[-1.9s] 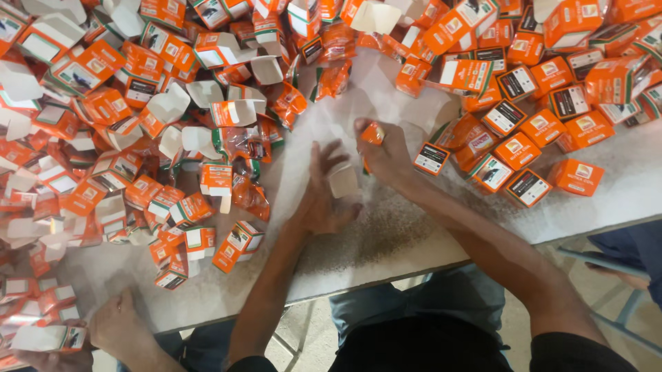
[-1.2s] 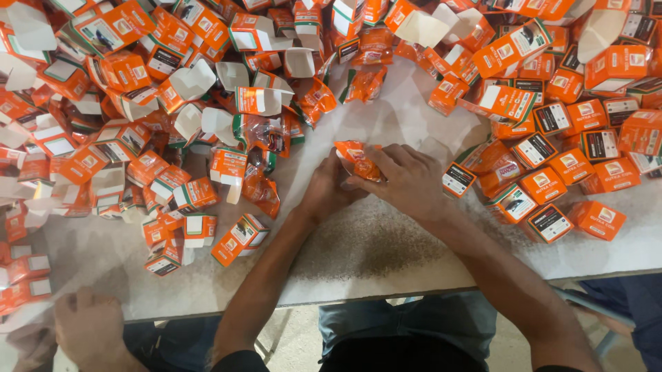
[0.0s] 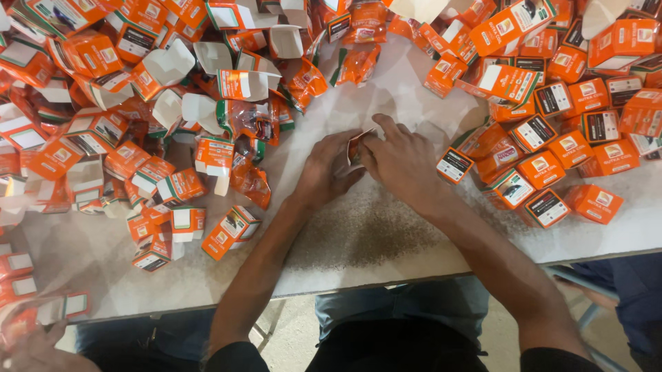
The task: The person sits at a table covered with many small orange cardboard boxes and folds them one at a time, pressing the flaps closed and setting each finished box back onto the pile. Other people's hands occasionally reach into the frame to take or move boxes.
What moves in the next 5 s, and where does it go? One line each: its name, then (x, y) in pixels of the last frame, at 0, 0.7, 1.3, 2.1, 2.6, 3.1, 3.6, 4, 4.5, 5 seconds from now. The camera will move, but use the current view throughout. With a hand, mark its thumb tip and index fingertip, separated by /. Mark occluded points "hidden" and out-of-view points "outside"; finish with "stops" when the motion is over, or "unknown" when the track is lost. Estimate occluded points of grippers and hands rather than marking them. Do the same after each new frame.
small orange cardboard box: (357, 151) (342, 131) (345, 143) (341, 148) (334, 138) (409, 72) stops
small orange cardboard box: (243, 85) (243, 85) (243, 85) (243, 85) (243, 85) (218, 66) (299, 120) (372, 198) stops
orange plastic pouch: (304, 84) (304, 84) (304, 84) (304, 84) (304, 84) (295, 82) (359, 202) (410, 210) (373, 202) (371, 200)
left hand: (364, 174)/(356, 132) (343, 155)/(338, 128) (341, 156)/(338, 142) (334, 167)/(336, 154) (327, 160)/(328, 147) (237, 75)/(238, 65) (304, 129)/(300, 100) (373, 219)/(373, 171) (378, 223)/(380, 170) (382, 218)/(374, 166)
right hand: (365, 150)/(370, 144) (351, 152)/(343, 128) (362, 153)/(361, 145) (352, 156)/(344, 147) (347, 163)/(348, 145) (311, 123)/(288, 89) (359, 203)/(355, 180) (414, 217)/(425, 194) (370, 235)/(372, 195) (368, 237)/(375, 196)

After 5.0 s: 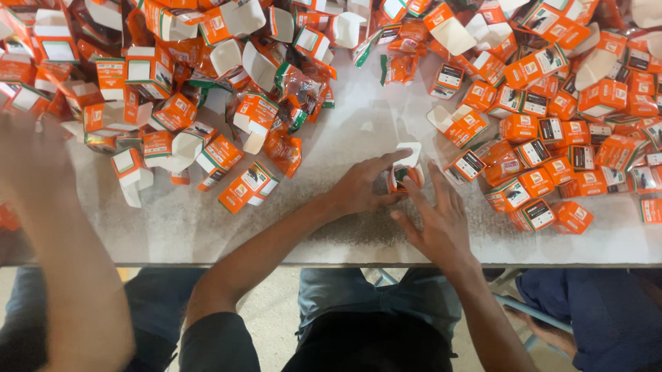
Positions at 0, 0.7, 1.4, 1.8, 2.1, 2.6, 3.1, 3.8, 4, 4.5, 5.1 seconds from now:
small orange cardboard box: (403, 176) (400, 166) (385, 144) (382, 151) (386, 153) (382, 154) (451, 103) stops
small orange cardboard box: (248, 187) (248, 187) (248, 187) (248, 187) (248, 187) (248, 187) (260, 184) (328, 198) (373, 194) (392, 187) (397, 185)
orange plastic pouch: (283, 151) (283, 151) (283, 151) (283, 151) (283, 151) (283, 151) (283, 151) (392, 218) (434, 236) (433, 217) (405, 194)
left hand: (403, 200)/(408, 151) (390, 182)/(393, 153) (376, 165)/(388, 139) (379, 161)/(381, 147) (379, 166)/(384, 154) (377, 175)/(386, 160) (273, 198)/(238, 176) (341, 202)/(330, 184) (383, 200)/(379, 178) (398, 209)/(392, 170) (390, 203)/(388, 175)
right hand: (392, 212)/(406, 176) (401, 186)/(409, 165) (391, 169)/(392, 142) (395, 166)/(397, 153) (393, 164)/(391, 147) (395, 178)/(392, 165) (364, 178)/(356, 160) (396, 236)/(401, 222) (431, 249)/(446, 215) (431, 228)/(448, 215) (400, 204)/(417, 190)

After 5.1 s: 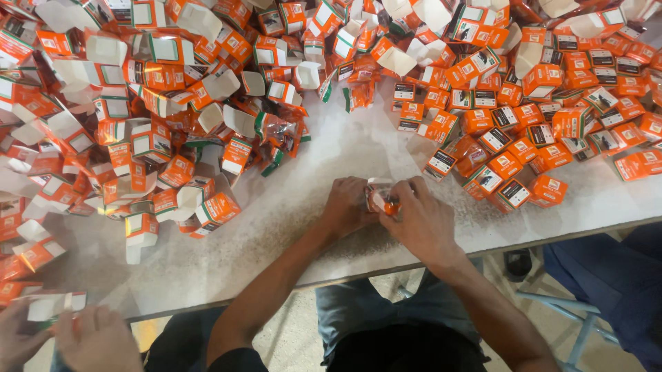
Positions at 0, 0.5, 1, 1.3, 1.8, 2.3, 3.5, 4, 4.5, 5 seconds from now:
orange plastic pouch: (385, 202) (372, 197) (374, 196) (378, 195) hidden hidden hidden hidden hidden hidden
left hand: (380, 216)/(371, 190) (385, 216)/(374, 187) (382, 214)/(369, 186) (373, 208)/(363, 181) (369, 215)/(379, 190) (363, 219)/(373, 208) (375, 221)/(378, 209) (372, 214)/(377, 205) (376, 217)/(380, 204) (380, 212)/(373, 187)
right hand: (383, 212)/(395, 196) (374, 203)/(377, 190) (384, 215)/(370, 189) (388, 215)/(392, 181) (383, 217)/(378, 190) (385, 214)/(383, 199) (390, 211)/(385, 203) (386, 212)/(386, 199) (388, 212)/(387, 201) (391, 202)/(406, 184)

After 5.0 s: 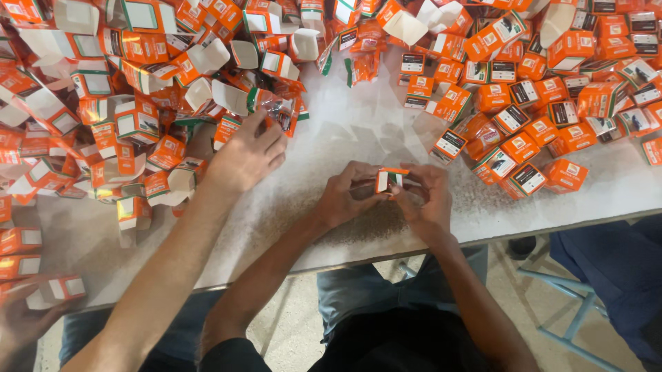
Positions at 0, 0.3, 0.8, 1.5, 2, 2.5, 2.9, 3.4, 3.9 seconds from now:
small orange cardboard box: (390, 182) (389, 181) (389, 184) (390, 188) (391, 191) (504, 132) (556, 86) hidden hidden
orange plastic pouch: (480, 135) (480, 135) (480, 135) (480, 135) (480, 135) (480, 135) (474, 129) (503, 173) (419, 229)
left hand: (383, 199)/(376, 171) (380, 200)/(384, 169) (383, 200)/(389, 186) (383, 201)/(387, 191) (385, 212)/(392, 193) (376, 198)/(386, 180) (372, 195)/(381, 185) (454, 77)/(470, 49) (385, 111)/(382, 99)
right hand: (396, 189)/(411, 170) (391, 199)/(398, 174) (395, 201)/(396, 187) (396, 200)/(393, 188) (399, 208)/(397, 201) (502, 149)/(519, 143) (464, 139)/(475, 116) (509, 183)/(519, 172) (428, 228)/(430, 202)

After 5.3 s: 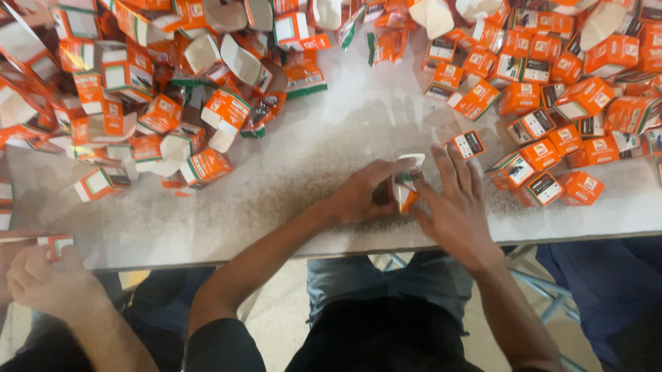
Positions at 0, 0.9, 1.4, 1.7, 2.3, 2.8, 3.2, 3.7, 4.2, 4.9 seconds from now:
small orange cardboard box: (405, 186) (399, 180) (402, 168) (402, 169) (403, 182) (406, 178) (405, 182) (436, 160) (477, 172) (477, 172)
small orange cardboard box: (225, 111) (225, 111) (225, 111) (225, 111) (225, 111) (225, 111) (225, 111) (225, 111) (241, 101) (338, 161)
orange plastic pouch: (264, 113) (264, 113) (264, 113) (264, 113) (264, 113) (264, 113) (264, 113) (263, 112) (262, 110) (409, 186)
left hand: (394, 212)/(412, 164) (393, 198)/(397, 163) (392, 192)/(399, 162) (385, 188)/(399, 171) (389, 195)/(399, 184) (395, 198)/(400, 187) (393, 201)/(399, 192) (283, 128)/(265, 97) (246, 122)/(233, 78) (354, 160)/(346, 162)
right hand: (407, 216)/(417, 181) (383, 210)/(396, 175) (406, 189)/(410, 166) (406, 190)/(407, 169) (408, 197)/(411, 179) (411, 194)/(410, 184) (409, 199)/(409, 191) (428, 176)/(430, 168) (266, 145)/(255, 94) (413, 197)/(415, 173)

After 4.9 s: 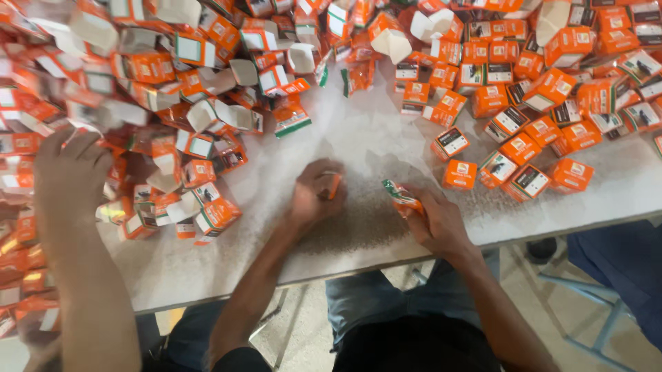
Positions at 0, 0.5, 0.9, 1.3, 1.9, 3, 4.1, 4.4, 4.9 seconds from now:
small orange cardboard box: (330, 186) (359, 196) (355, 190) (358, 194) (357, 191) (363, 196) (364, 207) (364, 205) (372, 204)
orange plastic pouch: (403, 199) (424, 198) (369, 196) (361, 199) (359, 194) (364, 200) hidden hidden hidden
left hand: (346, 183)/(339, 185) (372, 216)/(360, 183) (369, 219)/(360, 163) (370, 221)/(359, 158) (369, 209)/(361, 156) (361, 196)/(350, 188) (359, 227)/(358, 209) (358, 221)/(361, 206) (362, 230)/(364, 212)
right hand: (406, 208)/(403, 186) (420, 201)/(425, 176) (368, 203)/(379, 182) (360, 234)/(360, 189) (359, 199)/(362, 179) (366, 216)/(378, 187) (376, 225)/(370, 208) (370, 217)/(367, 206) (375, 227)/(370, 214)

